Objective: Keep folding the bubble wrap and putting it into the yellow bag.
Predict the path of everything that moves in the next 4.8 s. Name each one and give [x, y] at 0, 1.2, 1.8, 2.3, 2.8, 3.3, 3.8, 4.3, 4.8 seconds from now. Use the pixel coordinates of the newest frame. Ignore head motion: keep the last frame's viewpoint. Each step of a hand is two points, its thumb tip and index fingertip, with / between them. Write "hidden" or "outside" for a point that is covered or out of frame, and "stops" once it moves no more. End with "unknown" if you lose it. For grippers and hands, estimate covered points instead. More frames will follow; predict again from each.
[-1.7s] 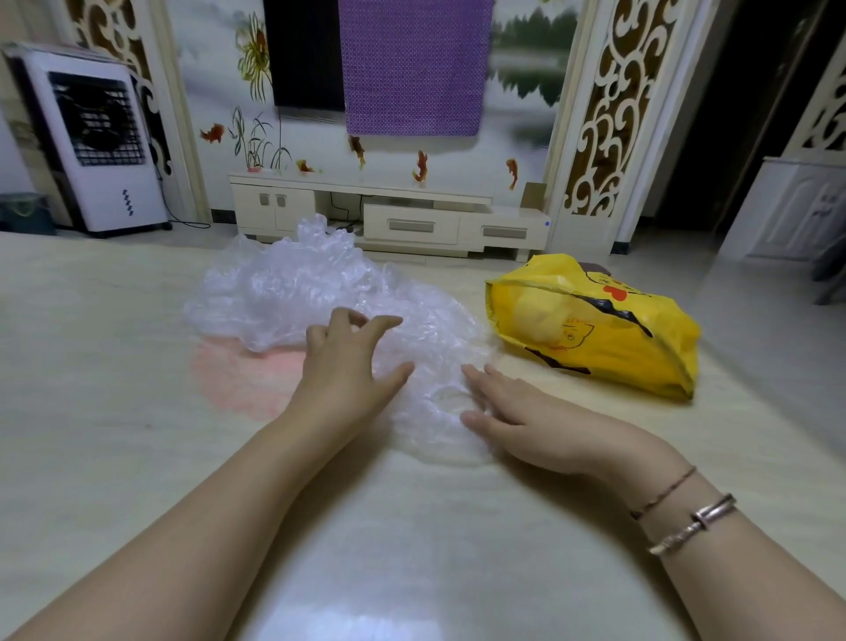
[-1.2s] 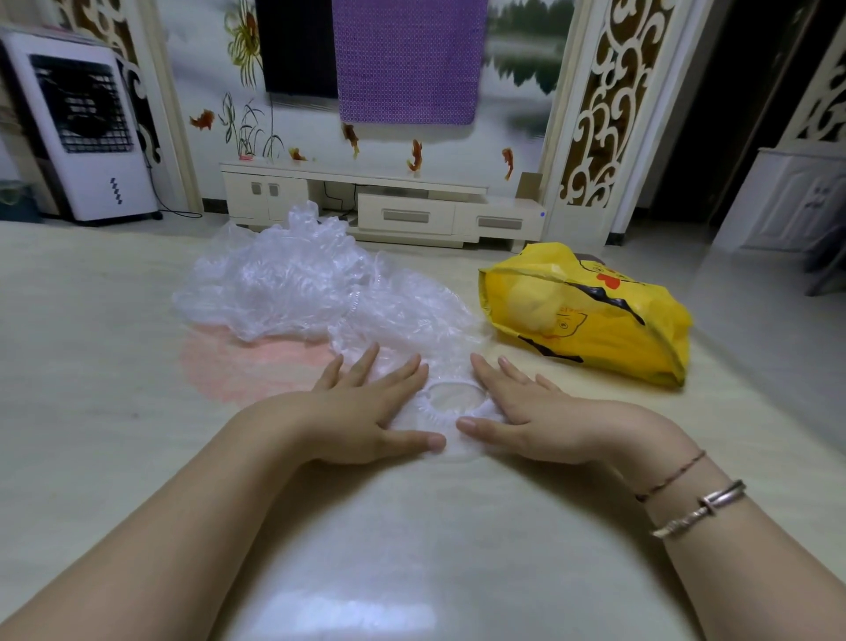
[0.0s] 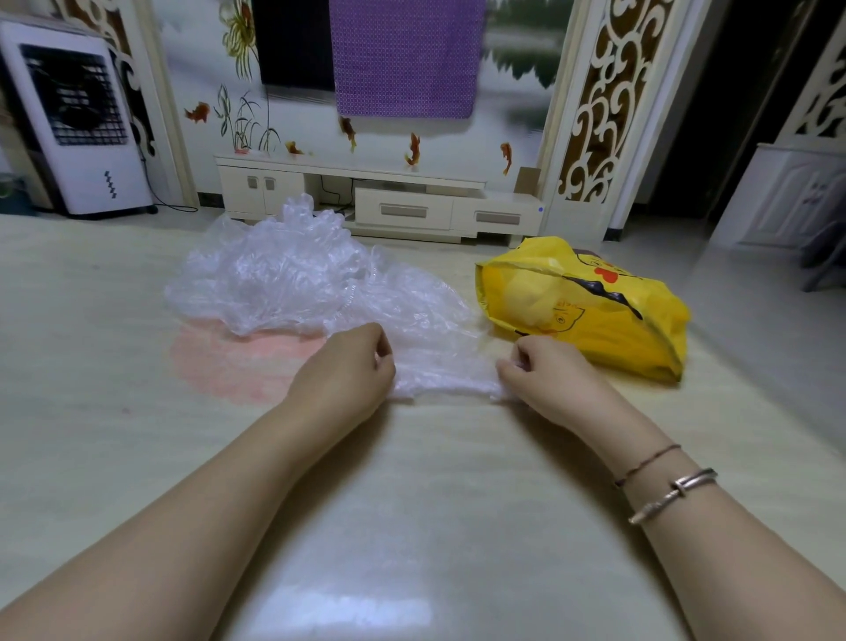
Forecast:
clear crinkled plastic wrap: [446, 373] [405, 346] [430, 385] [432, 382] [432, 375] [435, 388] [431, 368] [424, 384] [512, 328]
left hand: [385, 349]/[387, 356] [399, 320]/[377, 300] [404, 344]/[413, 327] [438, 327]/[429, 337] [416, 384]/[405, 347] [415, 374]/[403, 340] [422, 382]/[422, 365] [396, 369]/[409, 363] [412, 316]/[419, 307]
right hand: [500, 358]/[516, 373] [446, 382]/[447, 294] [460, 410]/[446, 412] [442, 385]/[451, 377] [454, 347]/[482, 327] [445, 408]/[430, 380] [456, 369]/[458, 352] [437, 365]/[444, 363] [542, 341]/[540, 333]

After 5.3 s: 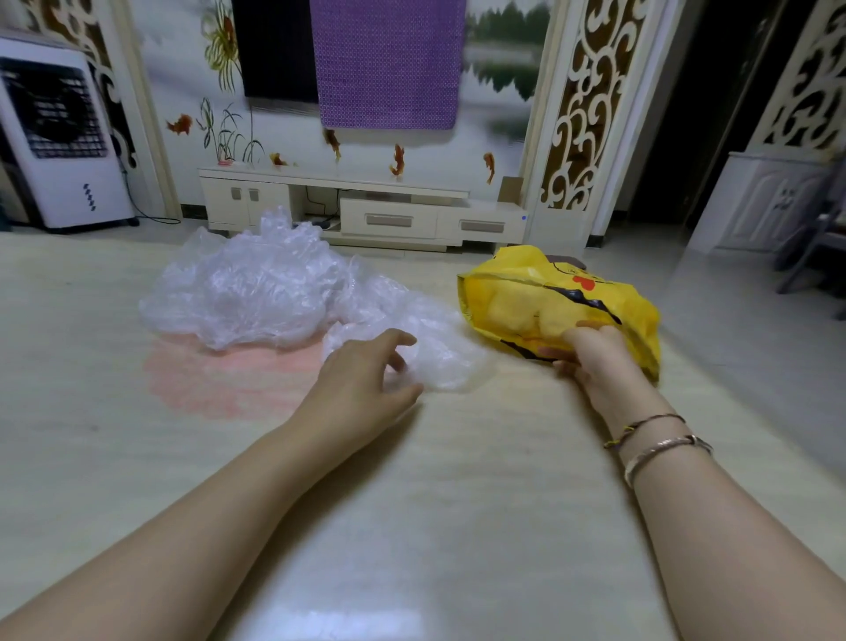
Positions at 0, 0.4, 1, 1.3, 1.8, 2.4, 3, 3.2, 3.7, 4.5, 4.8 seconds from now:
clear crinkled plastic wrap: [420, 349] [429, 364] [384, 342] [384, 352] [417, 361] [404, 337] [431, 392] [420, 385] [410, 358] [414, 367] [398, 389]
left hand: [422, 377]/[418, 334] [421, 379]/[420, 354] [394, 311]/[401, 317] [375, 301]/[387, 296] [428, 335]/[424, 323] [375, 314]/[366, 317] [374, 281]/[397, 314] [407, 329]/[410, 337] [361, 282]/[354, 293] [364, 347]/[326, 309] [379, 355]/[376, 320]
right hand: [568, 338]/[574, 326] [551, 338]/[539, 316] [438, 334]/[465, 316] [428, 338]/[433, 318] [447, 304]/[438, 298] [450, 319]/[452, 330] [453, 313]/[454, 322] [456, 306]/[447, 323] [471, 324]/[465, 328] [484, 353]/[482, 321] [443, 357]/[426, 323]

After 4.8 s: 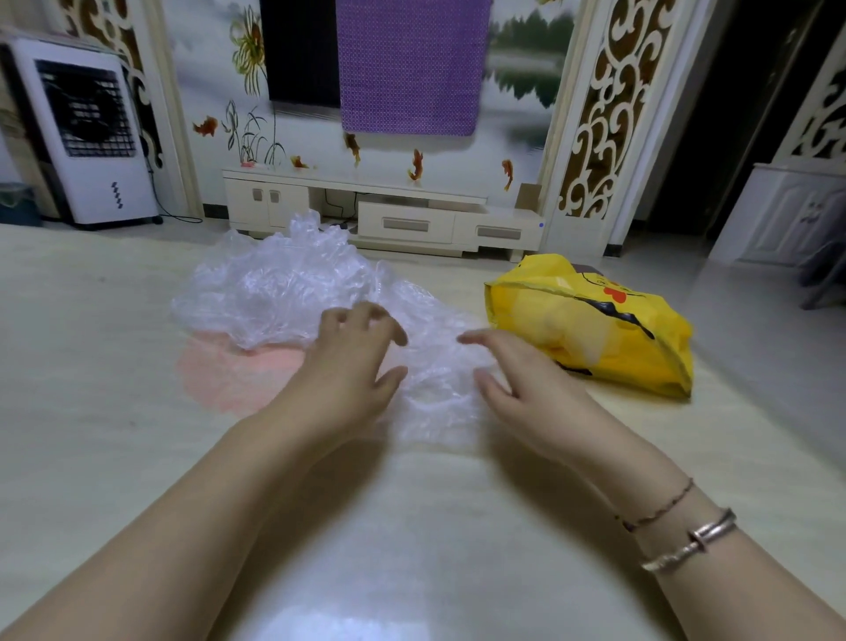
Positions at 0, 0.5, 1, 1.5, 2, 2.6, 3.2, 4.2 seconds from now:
clear crinkled plastic wrap: [439, 397] [443, 406] [443, 422] [449, 387] [449, 392] [462, 445] [420, 378] [435, 382]
left hand: [410, 360]/[407, 324] [445, 412]/[437, 350] [430, 463]/[425, 391] [396, 362]/[381, 382] [385, 368]/[369, 368] [474, 379]/[475, 360] [399, 350]/[386, 319] [430, 337]/[415, 371]
right hand: [475, 364]/[457, 329] [452, 445]/[453, 353] [490, 427]/[471, 401] [502, 365]/[520, 385] [490, 374]/[516, 377] [496, 344]/[510, 352] [470, 373]/[488, 323] [453, 371]/[470, 382]

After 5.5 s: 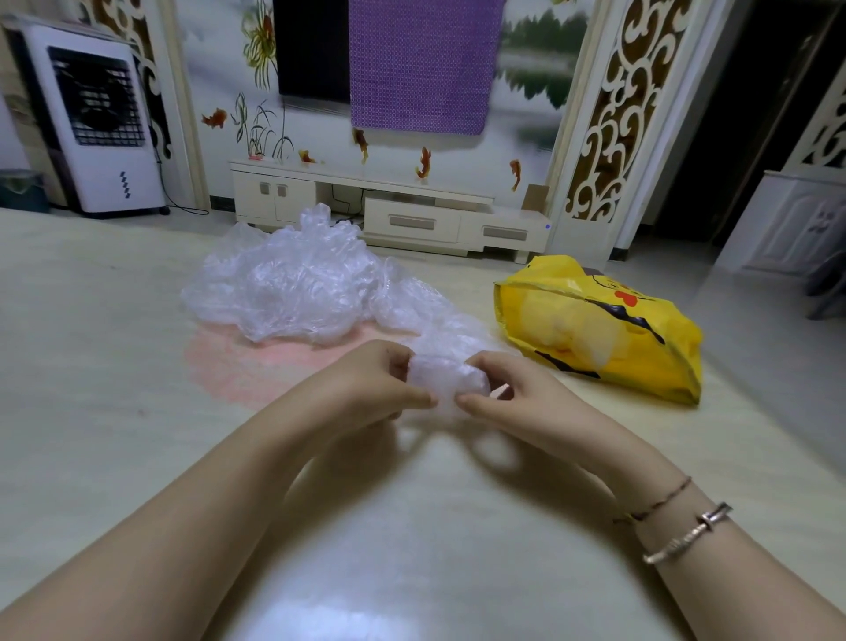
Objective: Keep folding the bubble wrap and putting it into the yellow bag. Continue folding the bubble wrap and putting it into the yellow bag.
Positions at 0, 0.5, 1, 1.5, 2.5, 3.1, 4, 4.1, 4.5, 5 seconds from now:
clear crinkled plastic wrap: [447, 381] [438, 398] [538, 345] hidden hidden hidden hidden hidden hidden hidden
clear crinkled plastic wrap: hidden hidden [477, 373] [477, 373] [464, 376] [476, 336] [441, 361] [441, 359] [473, 352] [483, 374]
left hand: [433, 400]/[428, 393] [419, 378]/[421, 402] [440, 349]/[445, 344] [467, 396]/[473, 378] [440, 390]/[451, 395] [413, 299]/[436, 307] [448, 351]/[455, 346] [448, 346]/[444, 342] [402, 303]/[393, 311] [440, 309]/[458, 349]
right hand: [453, 394]/[458, 393] [447, 385]/[457, 384] [561, 352]/[565, 336] [601, 355]/[606, 351] [475, 394]/[474, 378] [520, 313]/[520, 332] [461, 318]/[463, 345] [443, 343]/[453, 357] [540, 318]/[532, 328] [506, 312]/[500, 320]

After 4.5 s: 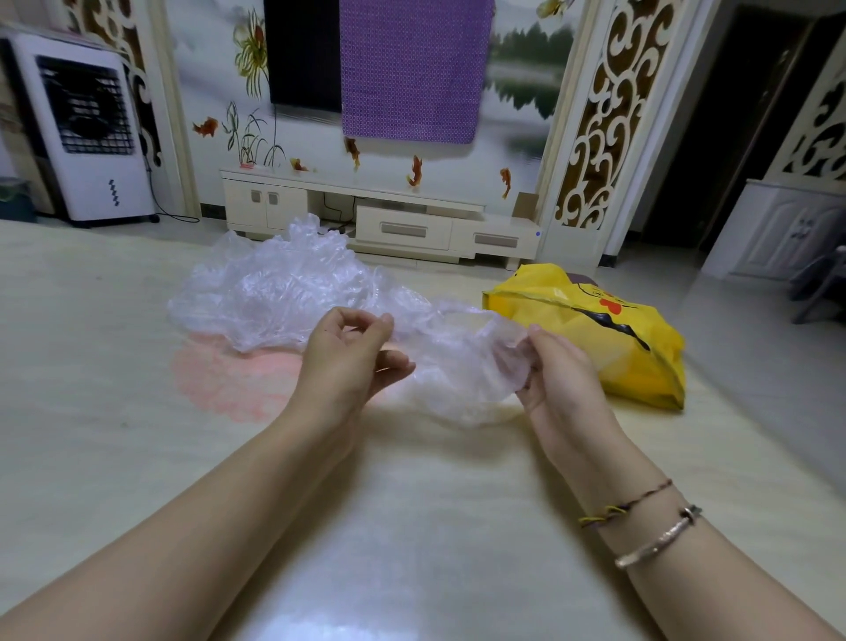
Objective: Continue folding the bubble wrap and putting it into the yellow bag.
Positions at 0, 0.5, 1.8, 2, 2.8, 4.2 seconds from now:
clear crinkled plastic wrap: [460, 362] [469, 385] [460, 402] [457, 407] [473, 439] [443, 395]
left hand: [389, 314]/[380, 322] [426, 320]/[445, 360] [441, 384]/[444, 351] [460, 434]/[446, 373] [454, 473]/[455, 407] [411, 344]/[405, 332]
right hand: [525, 327]/[518, 338] [491, 323]/[485, 331] [488, 368]/[471, 341] [463, 424]/[472, 371] [514, 476]/[491, 420] [504, 373]/[525, 383]

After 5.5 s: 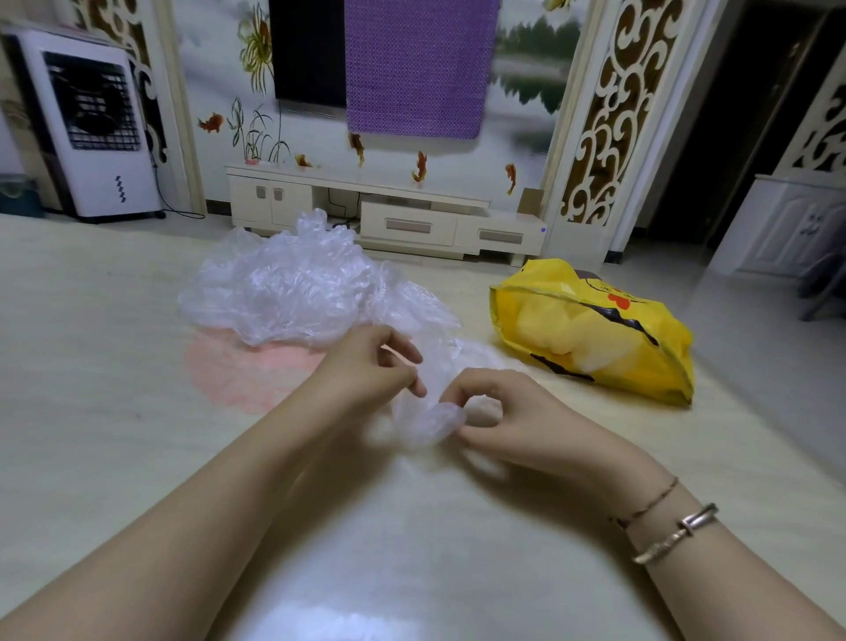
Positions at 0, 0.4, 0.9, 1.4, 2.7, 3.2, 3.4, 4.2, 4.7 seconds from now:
clear crinkled plastic wrap: [430, 397] [437, 391] [438, 394] [450, 394] [547, 329] hidden hidden hidden hidden
clear crinkled plastic wrap: [482, 363] [482, 363] [482, 363] [482, 363] [482, 363] [482, 363] [482, 363] [459, 376] [465, 366]
yellow cartoon-print bag: [592, 330] [592, 330] [592, 330] [592, 330] [592, 330] [608, 316] [611, 314] [606, 326] [606, 326]
left hand: [408, 371]/[420, 357] [439, 363]/[404, 361] [422, 394]/[384, 346] [448, 391]/[420, 352] [470, 324]/[473, 331] [526, 290]/[530, 300] [513, 306]/[527, 314] [422, 366]/[447, 351] [397, 329]/[404, 338]
right hand: [453, 423]/[444, 421] [439, 370]/[457, 392] [458, 395]/[436, 376] [455, 408]/[435, 395] [572, 339]/[555, 325] [552, 297]/[543, 306] [565, 304]/[551, 312] [477, 387]/[478, 384] [490, 337]/[494, 339]

